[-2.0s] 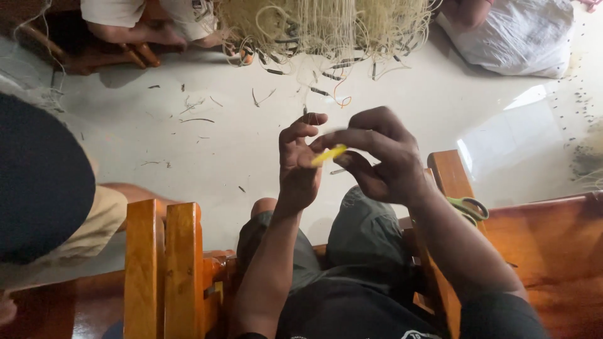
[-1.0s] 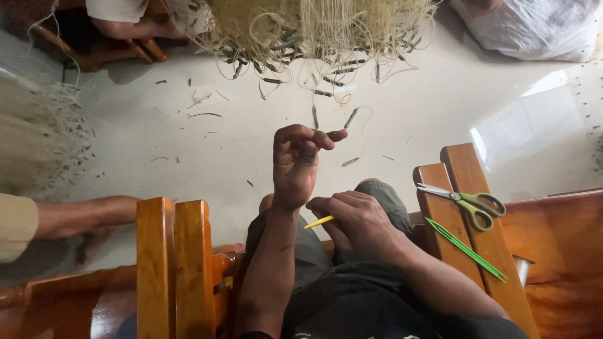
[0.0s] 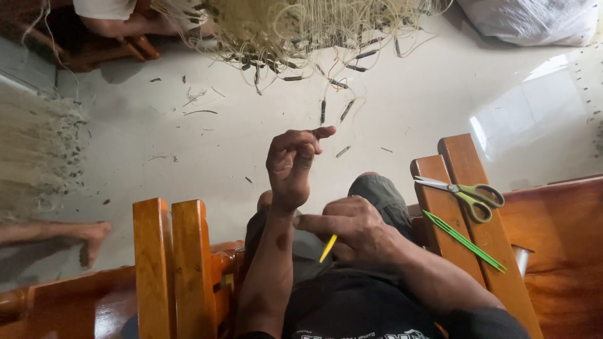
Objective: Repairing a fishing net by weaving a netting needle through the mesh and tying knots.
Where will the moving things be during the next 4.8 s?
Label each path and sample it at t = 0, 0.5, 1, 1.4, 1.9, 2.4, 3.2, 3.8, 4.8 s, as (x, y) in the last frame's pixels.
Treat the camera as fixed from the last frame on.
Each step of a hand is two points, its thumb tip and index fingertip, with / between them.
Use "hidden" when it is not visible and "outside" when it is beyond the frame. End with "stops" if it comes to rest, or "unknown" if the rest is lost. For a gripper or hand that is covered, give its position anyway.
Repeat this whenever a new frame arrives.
yellow netting needle: (329, 248) (311, 234) (355, 119) (319, 119) outside (391, 192) (440, 165) (423, 137) hidden
pale fishing net with sinkers: (311, 28) outside outside outside outside outside outside outside outside
left hand: (306, 149)/(309, 139) (312, 135)/(310, 127) (304, 122)/(312, 133) (340, 114)/(348, 119) (347, 96)/(357, 107) (379, 115)/(376, 115) (372, 101)/(379, 103) (316, 149)/(313, 122) (228, 158)/(243, 162)
right hand: (319, 235)/(301, 228) (321, 262)/(304, 205) (360, 118)/(356, 111) (341, 119)/(334, 97) outside (393, 205)/(388, 204) (440, 179)/(428, 173) (426, 147)/(415, 142) (389, 170)/(393, 162)

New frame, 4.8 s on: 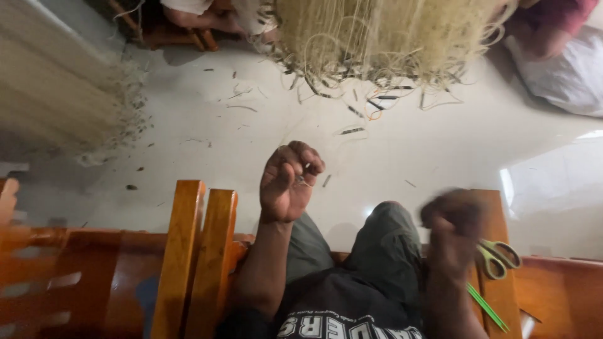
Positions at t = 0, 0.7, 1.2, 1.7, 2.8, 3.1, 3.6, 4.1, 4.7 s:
yellow netting needle: hidden hidden hidden (383, 269) (423, 143) (355, 170) (288, 304) (388, 178) (358, 193)
pale fishing net with sinkers: (386, 45) (390, 83) (399, 83) (401, 69) (382, 58) (384, 55) (398, 44) (400, 43) (402, 38)
left hand: (287, 167)/(297, 172) (289, 179)/(288, 180) (287, 178)/(287, 183) (282, 163)/(288, 169) (351, 186)/(313, 179) (346, 192)/(317, 178) (351, 171)/(318, 159) (329, 181)/(313, 164) (343, 180)/(336, 169)
right hand: (423, 210)/(428, 204) (514, 251)/(507, 247) unknown

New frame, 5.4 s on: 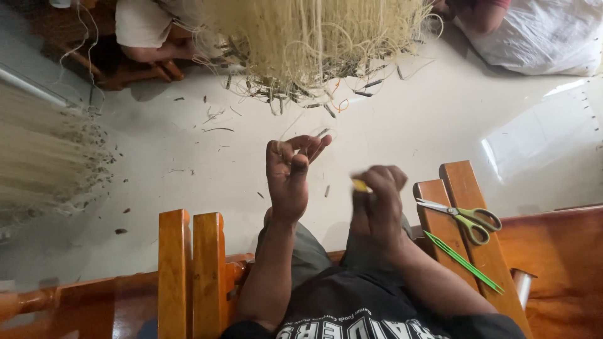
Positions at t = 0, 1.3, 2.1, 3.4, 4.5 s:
yellow netting needle: (361, 186) (343, 256) (311, 235) (330, 156) (383, 236)
pale fishing net with sinkers: (320, 45) (332, 52) (325, 51) (318, 35) (332, 38)
left hand: (301, 157)/(295, 161) (299, 168)/(288, 175) (300, 174)/(307, 171) (300, 158)/(306, 168) (347, 147)/(344, 153)
right hand: (348, 186)/(351, 177) (325, 246)/(314, 243) (312, 237)/(305, 232) (336, 155)/(335, 144) (385, 242)/(380, 237)

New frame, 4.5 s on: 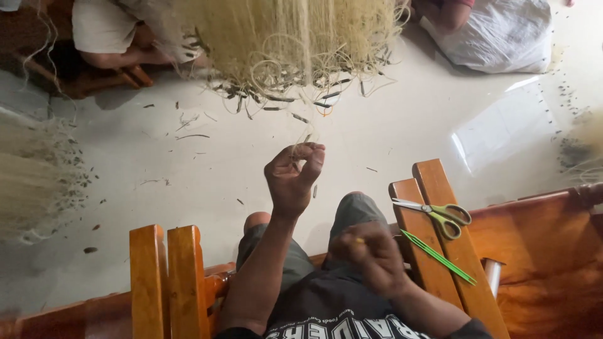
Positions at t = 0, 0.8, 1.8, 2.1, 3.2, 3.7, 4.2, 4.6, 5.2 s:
yellow netting needle: (358, 243) (471, 136) (375, 83) (340, 66) (278, 104) (257, 117) stops
green-handled scissors: (434, 213) (434, 213) (434, 213) (434, 213) (434, 213) (434, 213) (426, 214) (430, 211) (428, 197)
pale fishing net with sinkers: (297, 45) (277, 35) (272, 28) (276, 27) (281, 43) (283, 58) (281, 71) (272, 52) (275, 49)
left hand: (319, 153)/(316, 159) (219, 167)/(229, 160) (198, 172)/(216, 171) (209, 175)/(228, 174) (201, 176)/(206, 170) (179, 180)/(182, 181) (174, 180)/(184, 180) (161, 182)/(183, 189) (195, 168)/(183, 191)
right hand: (360, 248)/(356, 243) (463, 147)/(460, 142) (387, 96)/(383, 87) (350, 75)/(352, 70) (293, 129)/(290, 86) (326, 157)/(336, 112) (447, 227)/(440, 212) (453, 228)/(455, 214) (444, 220)/(440, 199)

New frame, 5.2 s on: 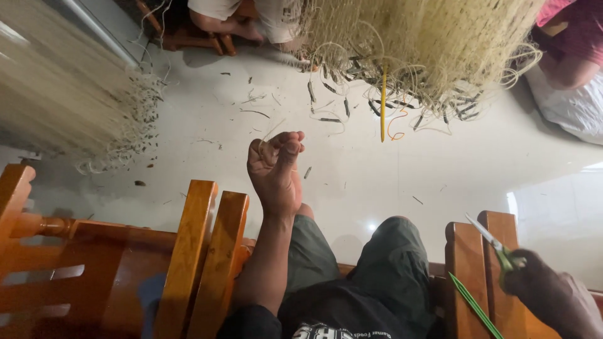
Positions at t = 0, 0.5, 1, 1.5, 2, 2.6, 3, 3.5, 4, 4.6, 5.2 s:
green-handled scissors: (499, 250) (379, 206) (368, 187) (370, 187) (376, 186) (406, 191) (383, 169) (393, 163) (397, 167) (389, 181) (370, 183)
pale fishing net with sinkers: (416, 51) (408, 52) (411, 55) (423, 59) (434, 57) (429, 54) (422, 59) (414, 63) (412, 68) (419, 70) (420, 69)
left hand: (293, 143)/(272, 160) (306, 161)/(286, 176) (317, 167)/(293, 181) (320, 169)/(295, 182) (323, 171)/(299, 182) (304, 169)/(310, 169) (317, 170)/(332, 170) (322, 184)/(315, 188) (333, 186)/(309, 197) (327, 182)/(305, 197) (331, 189)/(308, 194)
right hand: (507, 280)/(509, 256) (402, 228)/(386, 194) (389, 209)/(374, 173) (395, 207)/(376, 173) (403, 204)/(385, 173) (386, 198)/(394, 169) (333, 185)/(352, 160) (340, 182)/(362, 159) (344, 186)/(363, 163) (349, 186)/(368, 169) (365, 187)/(368, 166)

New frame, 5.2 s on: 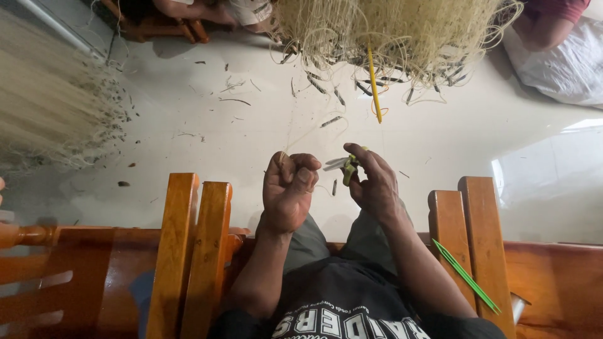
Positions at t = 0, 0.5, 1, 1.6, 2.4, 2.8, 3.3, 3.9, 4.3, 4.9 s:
yellow netting needle: (374, 85) (374, 85) (374, 85) (374, 85) (374, 85) (374, 85) (374, 85) (408, 67) (500, 153) hidden
green-handled scissors: (348, 164) (350, 165) (349, 164) (351, 163) (472, 203) (491, 223) (493, 227) (531, 253) stops
pale fishing net with sinkers: (388, 40) (382, 39) (380, 40) (382, 41) (398, 34) (397, 32) (398, 29) (389, 21) (389, 25) (389, 31)
left hand: (309, 173)/(286, 181) (311, 172)/(290, 180) (311, 172)/(290, 181) (311, 171)/(289, 181) (248, 148)/(238, 156) (256, 140)/(241, 143) (256, 130)/(248, 139) (273, 126)/(272, 133) (276, 135)/(290, 134) (247, 135)/(253, 128)
right hand: (346, 168)/(346, 147) (351, 166)/(347, 146) (351, 165)/(347, 145) (348, 165)/(348, 149) (481, 216)/(474, 199) (498, 233)/(493, 218) (498, 230)/(494, 213) (400, 90)/(409, 81) (481, 170)/(481, 169) (564, 224)/(577, 204)

